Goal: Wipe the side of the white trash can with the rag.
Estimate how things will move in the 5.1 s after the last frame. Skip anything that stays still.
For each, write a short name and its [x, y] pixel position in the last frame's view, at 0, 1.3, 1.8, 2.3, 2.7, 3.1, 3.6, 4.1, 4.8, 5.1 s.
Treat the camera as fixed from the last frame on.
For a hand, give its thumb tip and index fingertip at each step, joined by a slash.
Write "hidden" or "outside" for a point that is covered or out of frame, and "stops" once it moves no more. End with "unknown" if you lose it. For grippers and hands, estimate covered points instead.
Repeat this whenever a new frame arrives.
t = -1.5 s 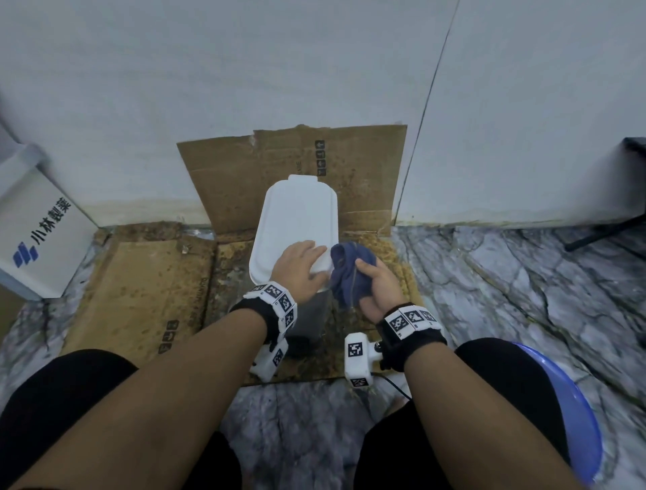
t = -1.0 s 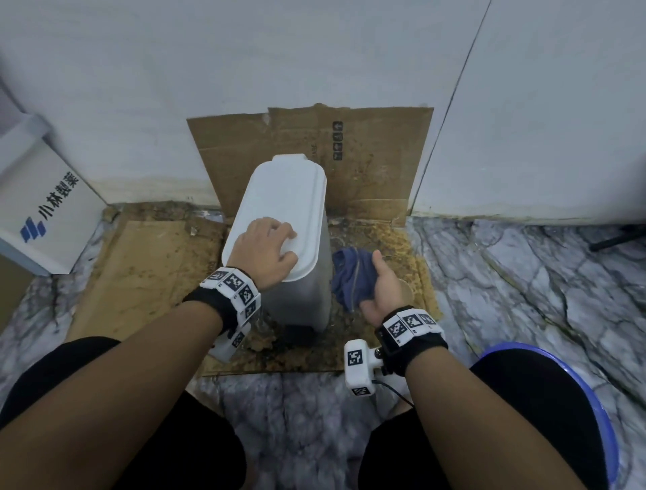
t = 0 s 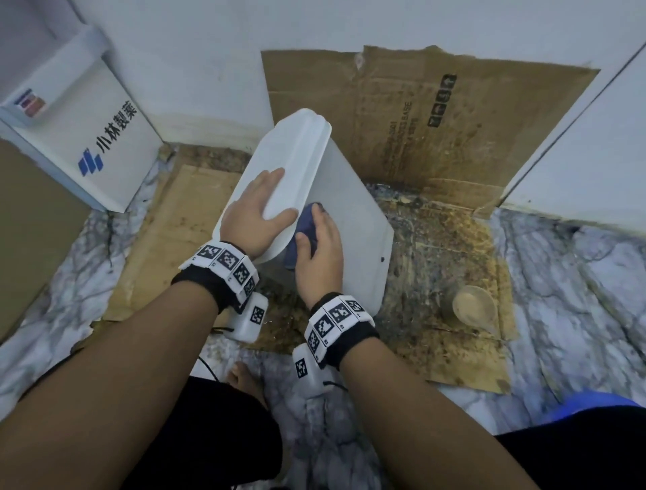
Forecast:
white trash can: [313, 207] [313, 216] [319, 207] [307, 211] [307, 212] [305, 215] [310, 210] [294, 214] [304, 212] [311, 211]
dark blue rag: [303, 230] [381, 290] [294, 194] [343, 246] [372, 270] [374, 258] [274, 211] [293, 174] [376, 241] [384, 247]
left hand: [292, 208]/[279, 168] [273, 197]/[263, 166] [278, 196]/[264, 162] [269, 198]/[257, 164] [269, 197]/[255, 166] [263, 193]/[254, 166] [262, 192]/[246, 162] [261, 194]/[246, 161] [263, 191]/[250, 162] [272, 196]/[260, 165]
right hand: [301, 232]/[314, 204] [391, 278]/[391, 273] [294, 197]/[304, 172] [344, 252]/[347, 230] [374, 272]/[379, 256] [381, 246]/[380, 234] [276, 213]/[286, 184] [299, 186]/[296, 156] [375, 244]/[377, 228] [389, 243]/[384, 240]

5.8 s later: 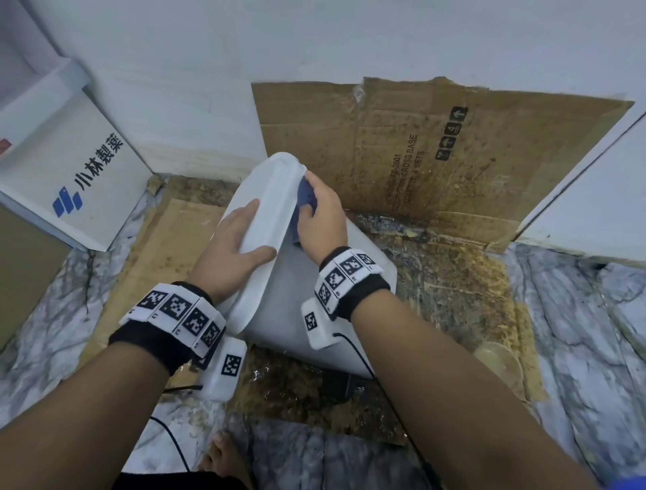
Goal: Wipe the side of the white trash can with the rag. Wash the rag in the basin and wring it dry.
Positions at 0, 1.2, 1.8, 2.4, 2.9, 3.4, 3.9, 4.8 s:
white trash can: [295, 268] [299, 268] [307, 270] [342, 272] [406, 298] [399, 303] stops
dark blue rag: [304, 200] [379, 263] [390, 290] [397, 329] [513, 345] outside hidden hidden
left hand: [274, 247]/[258, 197] [266, 249]/[251, 200] [290, 250]/[268, 197] [378, 272]/[353, 213] [468, 357]/[439, 281] [492, 342]/[462, 284] unknown
right hand: [308, 203]/[310, 171] [383, 252]/[377, 237] [399, 275]/[393, 275] [405, 314]/[401, 291] [535, 323]/[526, 291] outside unknown

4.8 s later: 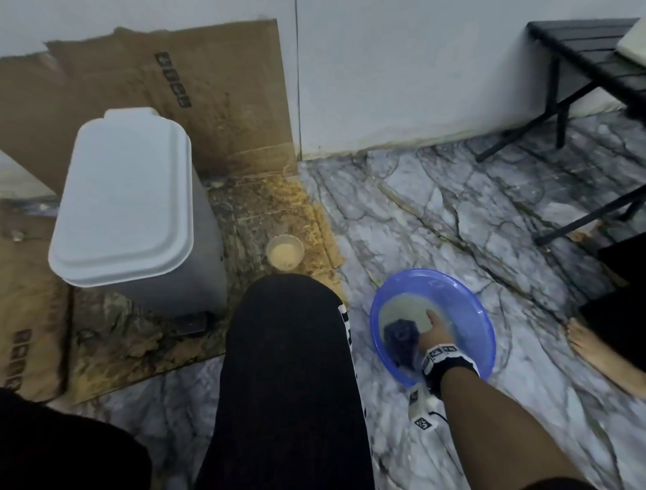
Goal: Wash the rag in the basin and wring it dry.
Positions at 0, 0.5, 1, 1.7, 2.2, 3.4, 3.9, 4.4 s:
white trash can: [141, 217] [141, 217] [141, 217] [150, 219] [155, 218] [160, 228] [154, 231] [148, 244]

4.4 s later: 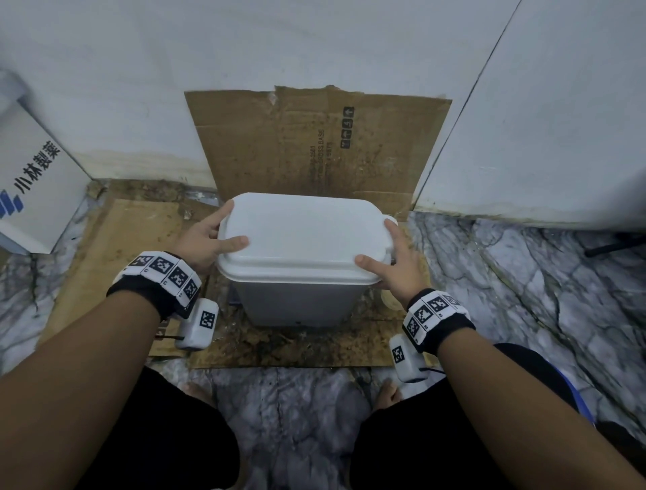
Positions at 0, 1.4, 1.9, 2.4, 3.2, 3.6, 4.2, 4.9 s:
white trash can: [303, 256] [347, 302] stops
dark blue rag: [511, 425] [511, 425] [511, 425] [504, 427] [468, 423] [461, 419] [478, 412] [498, 382]
left hand: [247, 240]/[233, 204] [577, 350]/[572, 326] [558, 424]/[551, 405] [496, 422]/[502, 412] [462, 407]/[468, 401] [454, 408]/[460, 400] [469, 402]/[471, 397] [482, 375]/[485, 378]
right hand: [351, 254]/[380, 219] outside [618, 466]/[620, 446] [516, 452]/[516, 436] [468, 433]/[466, 418] [464, 428]/[466, 418] [489, 423]/[495, 421] [521, 395]/[526, 381]

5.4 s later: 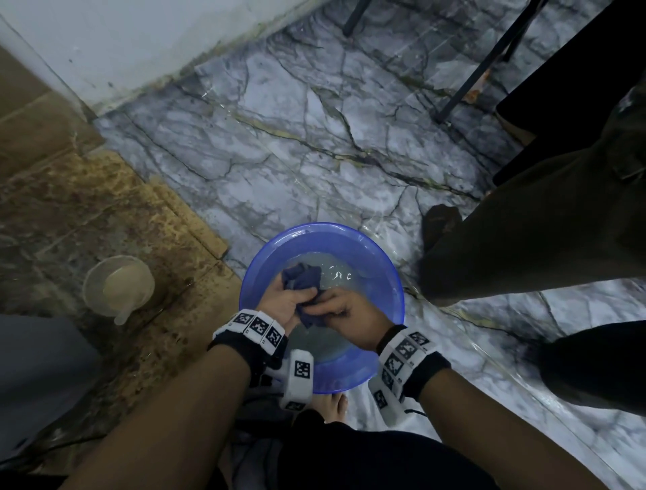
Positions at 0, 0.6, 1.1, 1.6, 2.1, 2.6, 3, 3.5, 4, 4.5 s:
dark blue rag: [304, 287] [322, 291] [316, 272] [313, 284] [333, 286] [333, 279] [337, 283] [329, 290] [332, 288] [335, 292]
left hand: [315, 291]/[308, 268] [333, 294]/[327, 277] [305, 263]/[311, 255] [332, 301]/[328, 276] [341, 299]/[340, 274] [333, 278]/[334, 257] [335, 283]/[336, 264] [334, 289]/[338, 280] [347, 304]/[331, 307] [344, 315]/[329, 302]
right hand: [327, 314]/[310, 308] [348, 282]/[334, 256] [331, 287]/[336, 245] [342, 291]/[333, 246] [343, 299]/[324, 273] [335, 297]/[330, 255] [345, 285]/[336, 265] [340, 298]/[325, 276] [338, 315]/[324, 287] [332, 315]/[339, 296]

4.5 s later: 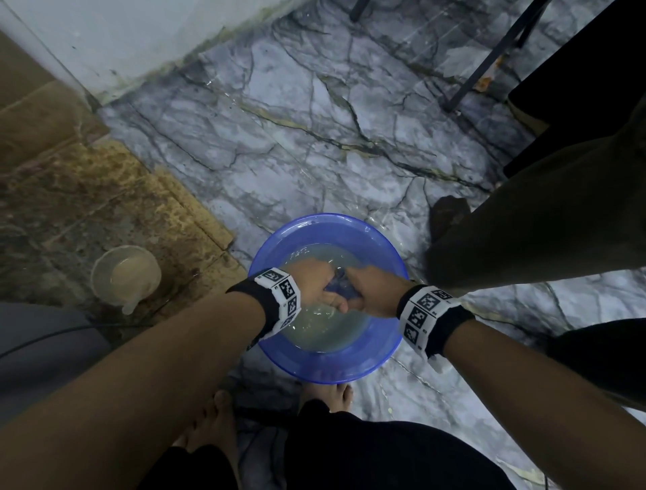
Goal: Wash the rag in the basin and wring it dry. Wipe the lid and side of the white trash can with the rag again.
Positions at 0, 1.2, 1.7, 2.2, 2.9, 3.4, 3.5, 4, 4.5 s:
dark blue rag: [341, 284] [340, 273] [344, 249] [364, 202] hidden hidden hidden outside outside
left hand: [351, 306]/[336, 294] [339, 270]/[345, 274] [333, 252]/[342, 231] [337, 216]/[344, 165] unknown
right hand: [338, 307]/[346, 288] [338, 275]/[345, 288] [350, 258]/[348, 247] [390, 165]/[366, 174] unknown

